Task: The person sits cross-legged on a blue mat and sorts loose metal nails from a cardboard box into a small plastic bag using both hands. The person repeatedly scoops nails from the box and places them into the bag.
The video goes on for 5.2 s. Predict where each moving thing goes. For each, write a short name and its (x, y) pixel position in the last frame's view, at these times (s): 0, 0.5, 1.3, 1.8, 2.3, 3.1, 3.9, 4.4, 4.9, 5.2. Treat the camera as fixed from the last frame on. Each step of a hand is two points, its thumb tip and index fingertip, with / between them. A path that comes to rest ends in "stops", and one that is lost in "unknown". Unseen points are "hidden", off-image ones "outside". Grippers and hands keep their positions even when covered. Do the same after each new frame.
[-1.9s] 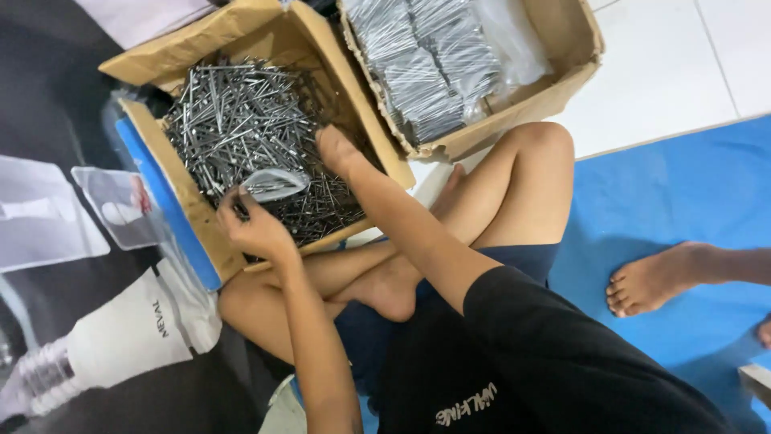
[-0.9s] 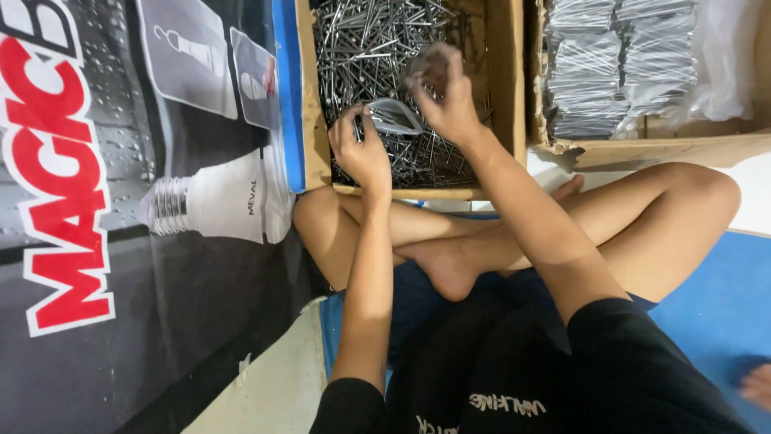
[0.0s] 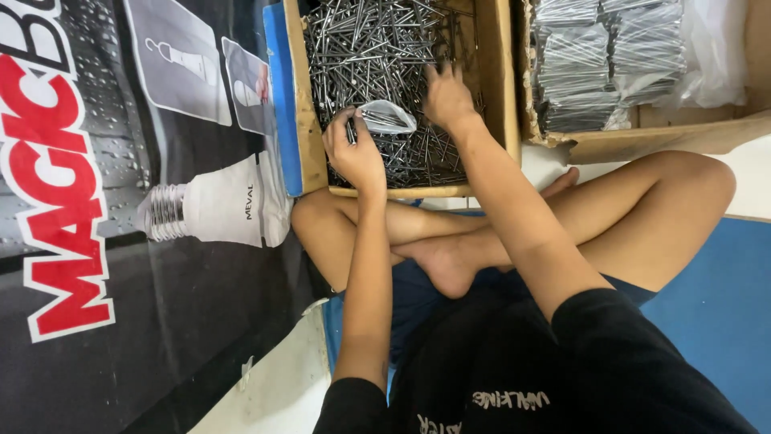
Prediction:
small clear plastic bag of nails: (385, 118) (384, 118) (379, 120) (377, 123) hidden hidden (351, 115) (368, 101) (381, 101) (379, 101)
right hand: (424, 112)/(430, 64) (434, 107)/(437, 94) (427, 109)/(431, 107) (441, 94)/(443, 96) (413, 80)/(422, 63) (377, 120)/(367, 100) (358, 123)/(356, 104) (384, 106)/(379, 97) (423, 123)/(429, 105) (428, 110)/(435, 103)

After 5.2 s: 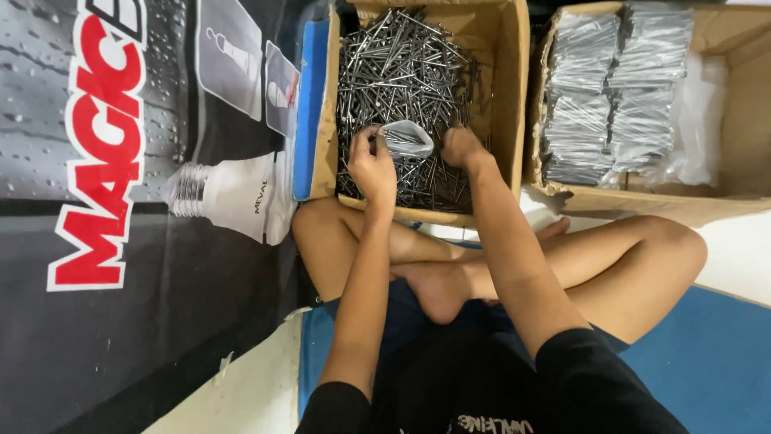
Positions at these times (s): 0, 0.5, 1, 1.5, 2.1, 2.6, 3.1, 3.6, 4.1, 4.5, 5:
small bunch of metal nails: (452, 130) (451, 113) (399, 136) hidden hidden hidden hidden hidden hidden hidden hidden
small bunch of metal nails: hidden hidden hidden hidden hidden (457, 90) (459, 90) (405, 129) hidden hidden hidden
right hand: (442, 154)/(449, 148) (462, 93)/(455, 93) (397, 144)/(398, 138) (441, 179)/(448, 162) (453, 153)/(458, 156) (457, 89)/(455, 78) (462, 88)/(476, 70) (409, 140)/(406, 135) (442, 167)/(441, 162) (441, 162)/(444, 166) (465, 108)/(470, 94)

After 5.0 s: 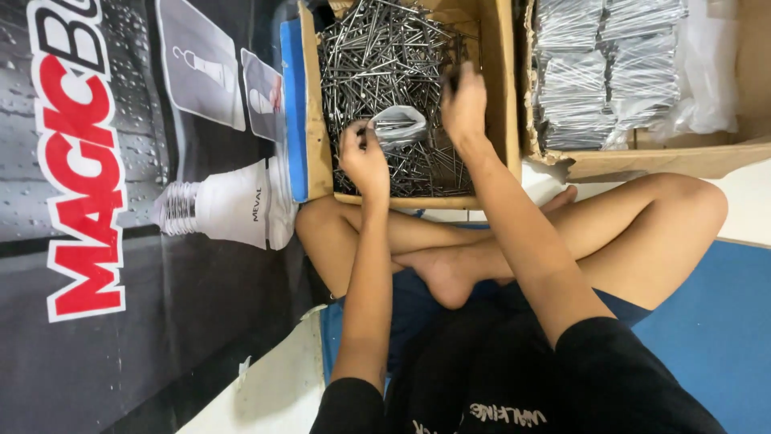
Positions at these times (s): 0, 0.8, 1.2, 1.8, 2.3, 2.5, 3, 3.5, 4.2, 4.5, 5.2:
small bunch of metal nails: (455, 63) (389, 120) hidden hidden hidden hidden hidden hidden hidden hidden hidden
small bunch of metal nails: hidden hidden hidden hidden hidden hidden (427, 70) (382, 122) hidden hidden hidden
right hand: (453, 85)/(456, 69) (394, 133)/(387, 129) (422, 100)/(433, 99) (442, 141)/(445, 144) (453, 143)/(456, 147) (456, 145)/(456, 145) (420, 84)/(440, 46) (396, 128)/(380, 121) (410, 122)/(419, 128) (419, 117)/(413, 109) (411, 124)/(412, 118)

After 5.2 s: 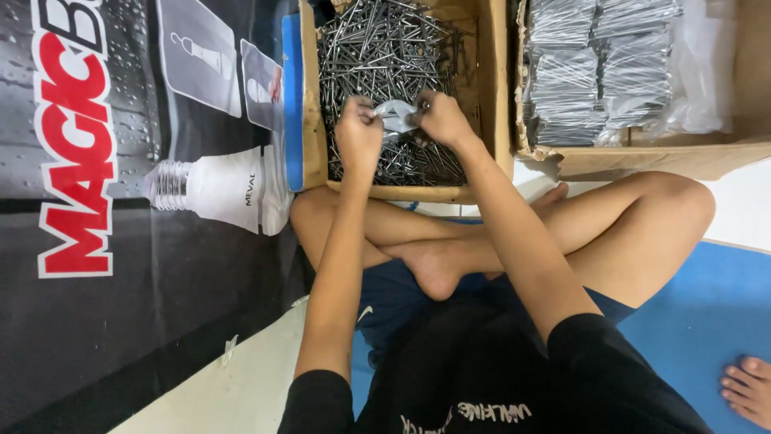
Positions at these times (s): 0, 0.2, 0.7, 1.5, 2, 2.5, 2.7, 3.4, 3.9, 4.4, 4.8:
small clear plastic bag of nails: (395, 117) (402, 113) (378, 126) (383, 115) (385, 115) (380, 111) (377, 117) (361, 122) (378, 123) stops
small bunch of metal nails: hidden hidden hidden hidden hidden hidden (454, 86) (361, 116) hidden hidden hidden
left hand: (380, 121)/(374, 107) (379, 123)/(380, 115) (354, 128)/(350, 125) (361, 111)/(354, 115) (360, 105)/(355, 110) (352, 107)/(352, 111) stops
right hand: (410, 116)/(412, 110) (423, 103)/(429, 92) (412, 118)/(395, 105) (407, 96)/(396, 91) (399, 144)/(428, 141) (426, 137)/(431, 136) (453, 88)/(450, 84) (366, 124)/(359, 116) (429, 92)/(424, 74) (445, 133)/(448, 137) (434, 119)/(439, 117)

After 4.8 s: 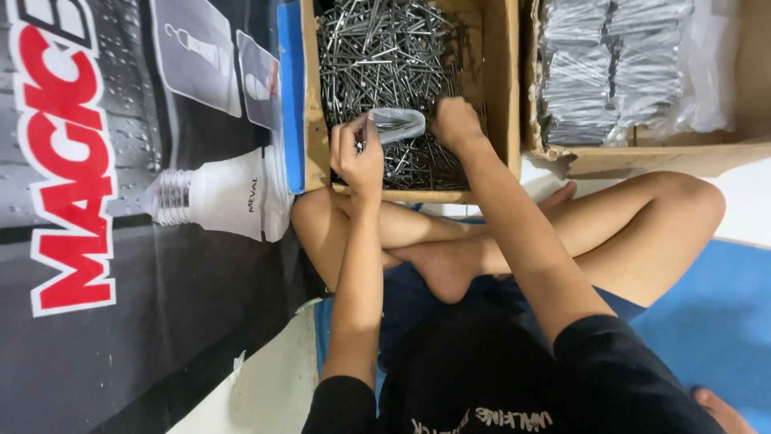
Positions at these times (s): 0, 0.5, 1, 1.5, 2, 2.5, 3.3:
small bunch of metal nails: hidden hidden hidden hidden (455, 87) (428, 96) hidden
right hand: (442, 116)/(447, 115) (415, 106)/(421, 91) (398, 130)/(399, 126) (443, 154)/(443, 125) (452, 110)/(452, 107) (428, 98)/(436, 84) (418, 118)/(427, 99)

